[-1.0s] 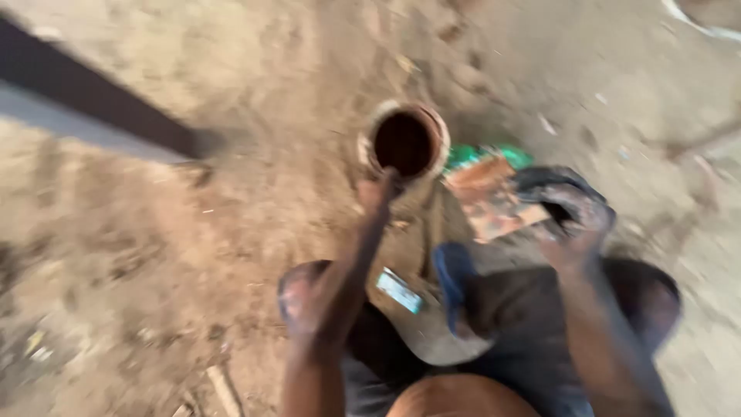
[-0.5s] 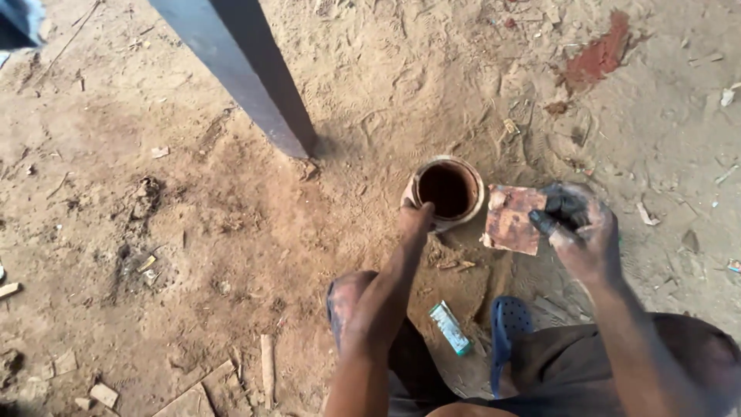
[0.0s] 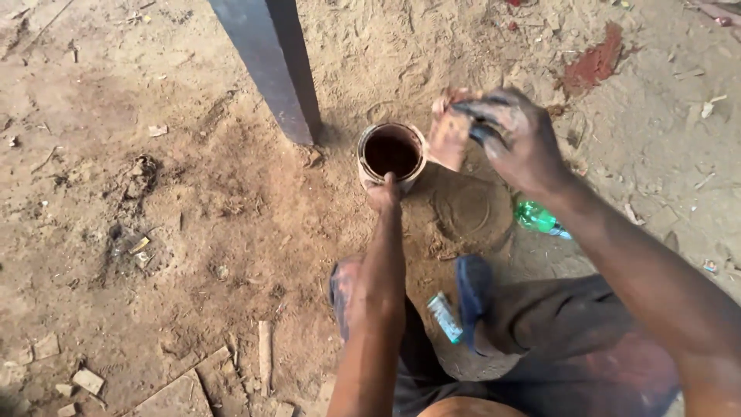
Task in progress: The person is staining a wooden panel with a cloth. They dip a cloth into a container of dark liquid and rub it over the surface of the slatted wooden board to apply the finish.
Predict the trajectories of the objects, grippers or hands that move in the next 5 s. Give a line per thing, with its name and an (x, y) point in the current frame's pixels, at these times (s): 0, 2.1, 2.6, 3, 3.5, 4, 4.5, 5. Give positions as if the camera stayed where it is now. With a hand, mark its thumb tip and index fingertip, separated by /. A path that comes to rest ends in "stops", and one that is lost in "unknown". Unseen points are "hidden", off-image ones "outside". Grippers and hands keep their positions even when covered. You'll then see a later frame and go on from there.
round open can of brown paste: (391, 154) (400, 142) (400, 142) (400, 142) (391, 155) (389, 177) (397, 173) (398, 167)
flat rectangular stained scraper plate: (452, 131) (315, 7) (280, 31) (305, 196) (451, 93) (445, 111) hidden hidden
right hand: (473, 132)/(470, 108) (331, 27)/(332, 15) (252, 71)/(272, 39) (323, 195)/(314, 190) (461, 99)/(461, 86) (468, 116)/(469, 112) (394, 173)/(390, 169) (387, 176)/(386, 174)

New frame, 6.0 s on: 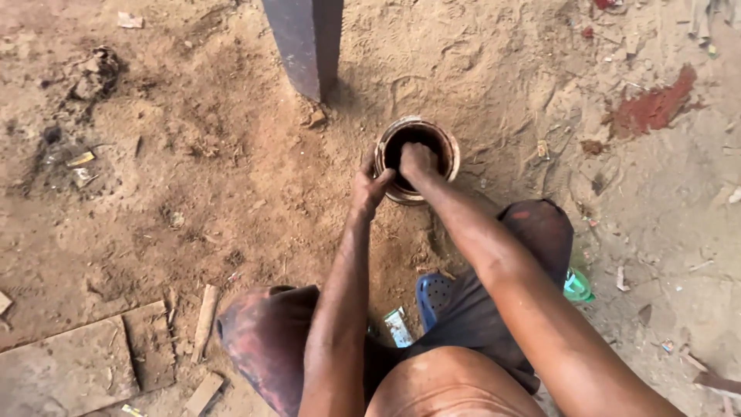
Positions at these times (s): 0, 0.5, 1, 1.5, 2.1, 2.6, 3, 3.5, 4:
flat rectangular stained scraper plate: hidden hidden (453, 150) (445, 124) (449, 102) (456, 117) (446, 120) (411, 116) (457, 163)
narrow wooden spatula stick: hidden hidden hidden (468, 132) (519, 109) (457, 151) (461, 143) (479, 136) (555, 134)
left hand: (392, 171)/(373, 147) (391, 167)/(378, 143) (397, 161)/(369, 141) (444, 139)/(437, 144) (423, 131)/(423, 137) (430, 139)/(434, 123) (420, 141)/(419, 130) (389, 131)/(386, 133) (425, 143)/(428, 152)
right hand: (408, 152)/(408, 156) (401, 149)/(406, 151) (470, 163)/(470, 158) (465, 147)/(469, 144) (536, 134)/(540, 126) (480, 152)/(475, 140) (478, 146)/(473, 137) (490, 149)/(484, 128) (571, 148)/(562, 122)

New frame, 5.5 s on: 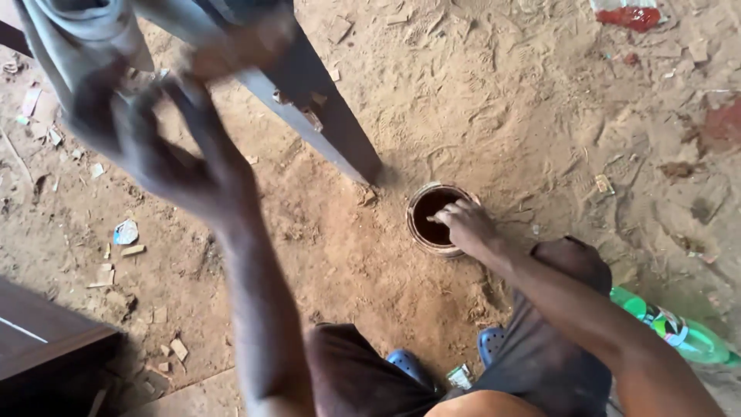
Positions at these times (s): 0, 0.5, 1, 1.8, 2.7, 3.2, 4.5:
right hand: (455, 222)/(439, 217) (455, 220)/(435, 214) (459, 218)/(447, 212) (444, 214)/(443, 211) (452, 224)/(454, 224) (454, 226)/(456, 228) (450, 218)/(451, 220)

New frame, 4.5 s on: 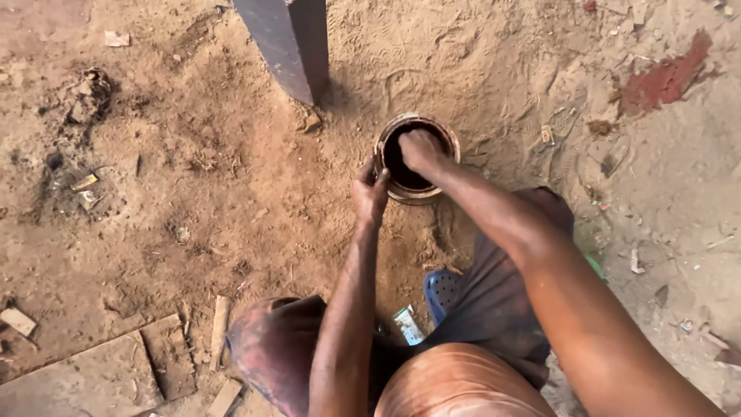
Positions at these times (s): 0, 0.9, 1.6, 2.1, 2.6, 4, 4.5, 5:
right hand: (404, 154)/(403, 156) (409, 160)/(412, 163) (408, 160)/(410, 163) (412, 160)/(413, 162) (404, 160)/(400, 157) (412, 162)/(411, 163) (407, 140)/(406, 140) (398, 171)/(400, 173)

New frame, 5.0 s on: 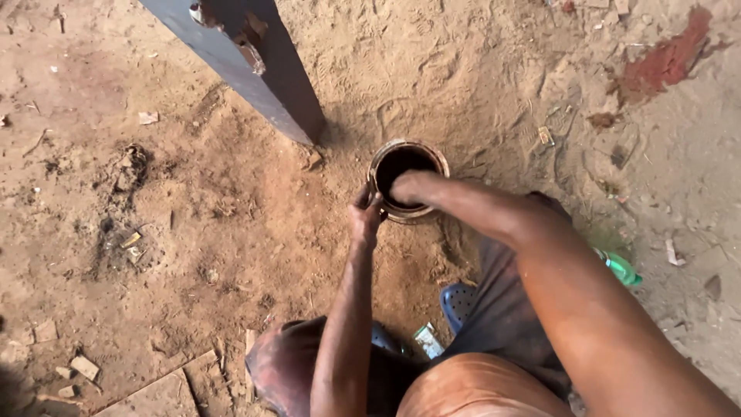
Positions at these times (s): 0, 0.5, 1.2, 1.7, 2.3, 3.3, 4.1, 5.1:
round open can of brown paste: (409, 180) (405, 177) (406, 181) (405, 173) (406, 179) (404, 182) (394, 180) (394, 180)
narrow wooden spatula stick: hidden hidden hidden hidden (428, 170) (450, 160) (461, 297) hidden
left hand: (378, 192)/(370, 180) (378, 191)/(372, 180) (378, 191)/(372, 180) (377, 191)/(371, 179) (379, 190)/(371, 178) (378, 195)/(368, 180) outside outside
right hand: (398, 191)/(400, 193) (403, 177)/(403, 177) (388, 188)/(384, 184) (395, 178)/(393, 171) (430, 171)/(425, 157) (460, 154)/(450, 144) (477, 295)/(466, 274) unknown

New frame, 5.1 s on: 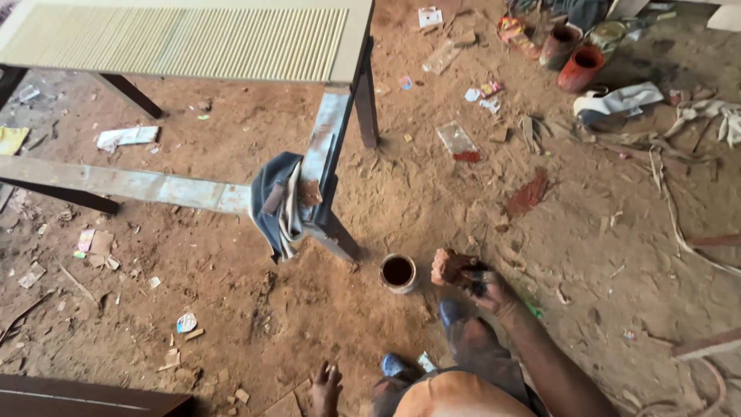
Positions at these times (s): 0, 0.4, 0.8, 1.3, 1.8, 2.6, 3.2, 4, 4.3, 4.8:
narrow wooden spatula stick: (459, 271) (507, 211) (550, 168) (566, 100) (545, 6) outside outside outside outside outside
left hand: (341, 357)/(323, 347) (388, 340)/(368, 338) (408, 268)/(391, 267) (400, 183)/(383, 187) (366, 58)/(347, 63) (320, 18)/(305, 32) outside (277, 28)/(275, 43) (258, 37)/(261, 55) (249, 37)/(257, 58)
right hand: (468, 271)/(460, 259) (516, 213)/(502, 199) (559, 173)/(553, 156) (566, 99)/(565, 93) (550, 5)/outside outside outside outside outside outside

